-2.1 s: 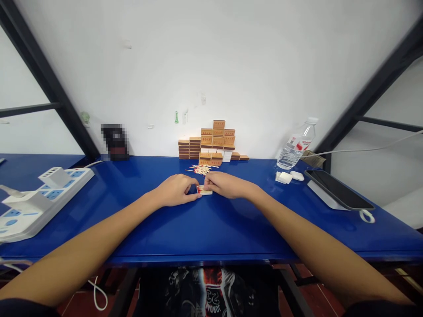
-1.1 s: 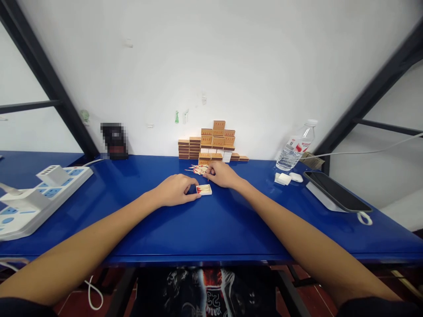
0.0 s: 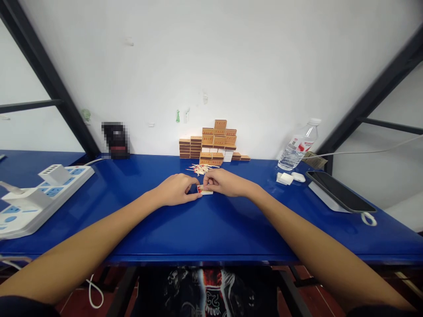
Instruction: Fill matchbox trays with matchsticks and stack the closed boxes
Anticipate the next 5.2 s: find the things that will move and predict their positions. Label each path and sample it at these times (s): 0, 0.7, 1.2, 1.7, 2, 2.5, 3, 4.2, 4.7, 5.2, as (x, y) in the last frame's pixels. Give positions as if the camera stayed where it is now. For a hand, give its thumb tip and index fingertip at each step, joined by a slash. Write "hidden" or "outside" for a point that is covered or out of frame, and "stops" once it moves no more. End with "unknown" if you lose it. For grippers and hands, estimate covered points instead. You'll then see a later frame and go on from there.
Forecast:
red-tipped matchstick: hidden hidden hidden (216, 178) (210, 176) (204, 178) (204, 185) hidden hidden hidden
right hand: (202, 189)/(207, 189) (209, 185)/(211, 183) (213, 175)/(217, 177) (218, 179)/(223, 183) (216, 177)/(216, 178) (205, 176)/(207, 177) (206, 187)/(207, 186) (211, 175)/(213, 178) (212, 171)/(214, 173) (216, 176)/(219, 178)

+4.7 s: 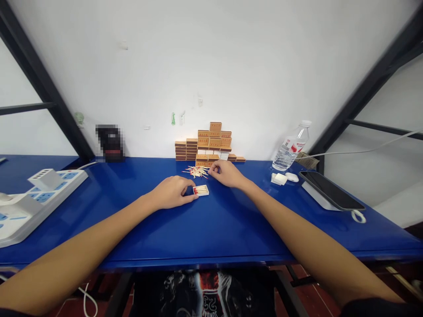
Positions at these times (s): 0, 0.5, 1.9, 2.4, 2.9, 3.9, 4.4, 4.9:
red-tipped matchstick: hidden hidden (205, 175) (205, 178) (202, 188) hidden hidden hidden
right hand: (209, 173)/(211, 175) (212, 178)/(216, 180) (206, 175)/(209, 177) (207, 179)/(210, 181) (204, 192)/(207, 192) (209, 171)/(211, 173) (204, 184)/(206, 184) (201, 189)/(202, 188)

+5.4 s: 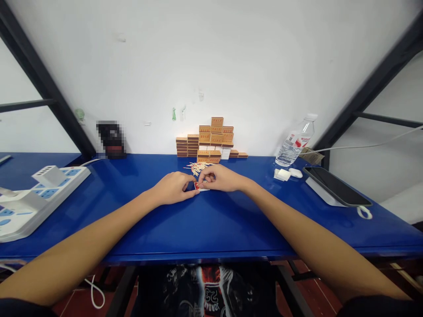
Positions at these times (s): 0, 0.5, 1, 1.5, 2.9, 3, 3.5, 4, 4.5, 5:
right hand: (200, 187)/(201, 187) (200, 185)/(201, 183) (200, 184)/(204, 183) (201, 186)/(201, 186) (204, 185)/(201, 184) (204, 186)/(203, 184) (208, 186)/(203, 187) stops

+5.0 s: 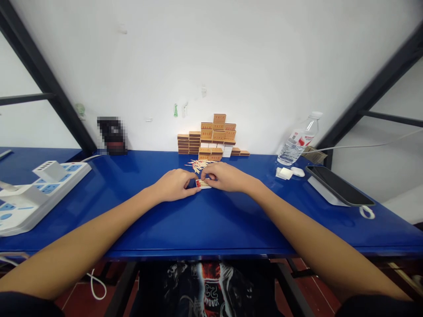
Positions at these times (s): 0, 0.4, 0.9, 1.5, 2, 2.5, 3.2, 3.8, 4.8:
white matchbox tray with matches: (204, 185) (203, 184) (204, 184) (204, 184) (205, 181) (202, 175) (199, 168) (198, 164) hidden
brown matchbox sleeve: (245, 153) (245, 153) (245, 153) (244, 153) (244, 152) (255, 142) (209, 160) (209, 158) (191, 155)
left hand: (200, 189)/(195, 185) (200, 189)/(194, 186) (200, 189)/(195, 187) (201, 190)/(198, 186) (201, 188)/(198, 184) (198, 182)/(194, 178) (197, 175)/(195, 169) (197, 169)/(195, 165) (190, 161)/(185, 156)
right hand: (209, 181)/(204, 183) (210, 181)/(209, 183) (208, 182)/(208, 183) (239, 155)/(240, 157) (244, 152)/(246, 153) (260, 139)/(257, 138) (211, 156)/(214, 155) (212, 156)/(213, 154) (205, 165)/(205, 160)

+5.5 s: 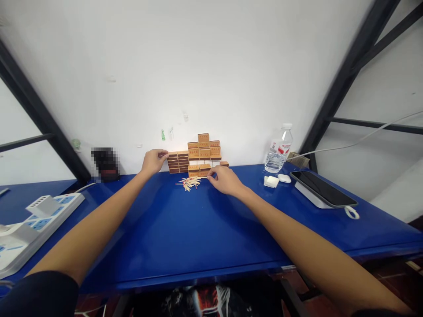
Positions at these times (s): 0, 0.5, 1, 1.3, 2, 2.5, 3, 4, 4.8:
white matchbox tray: (272, 181) (273, 181) (274, 181) (274, 180) (195, 204) (195, 202) (193, 199) stops
small bunch of matchsticks: hidden hidden hidden hidden (193, 181) (197, 182) (197, 193) (194, 199) (191, 195)
left hand: (168, 156)/(168, 155) (176, 173)/(174, 176) (187, 197)/(185, 196) (182, 192)/(180, 191) (192, 210)/(189, 197) (192, 208)/(189, 203) (191, 205)/(186, 201) (192, 206)/(184, 203) (195, 206)/(189, 201)
right hand: (210, 177)/(209, 179) (243, 161)/(243, 162) (261, 180)/(271, 172) (266, 179)/(268, 172) (195, 184)/(194, 183) (202, 182)/(203, 184) (202, 195)/(204, 196) (201, 200)/(202, 201) (192, 198)/(197, 198)

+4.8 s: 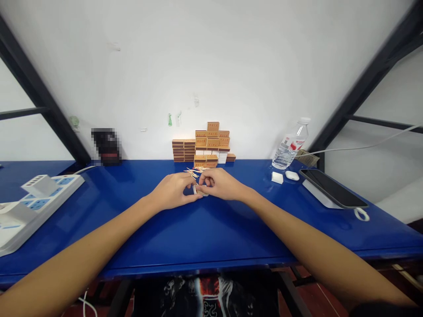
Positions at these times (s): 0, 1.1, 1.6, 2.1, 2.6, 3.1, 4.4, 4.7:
small bunch of matchsticks: hidden (193, 175) (196, 179) (200, 182) (205, 180) (199, 193) stops
left hand: (201, 196)/(194, 190) (189, 194)/(182, 190) (190, 196)/(183, 192) (196, 199)/(189, 195) stops
right hand: (198, 188)/(203, 188) (192, 178)/(198, 179) (198, 181)/(203, 183) (201, 184)/(208, 188) (208, 180)/(215, 187) (202, 194)/(203, 194) (198, 193)/(201, 195) (201, 189)/(204, 192)

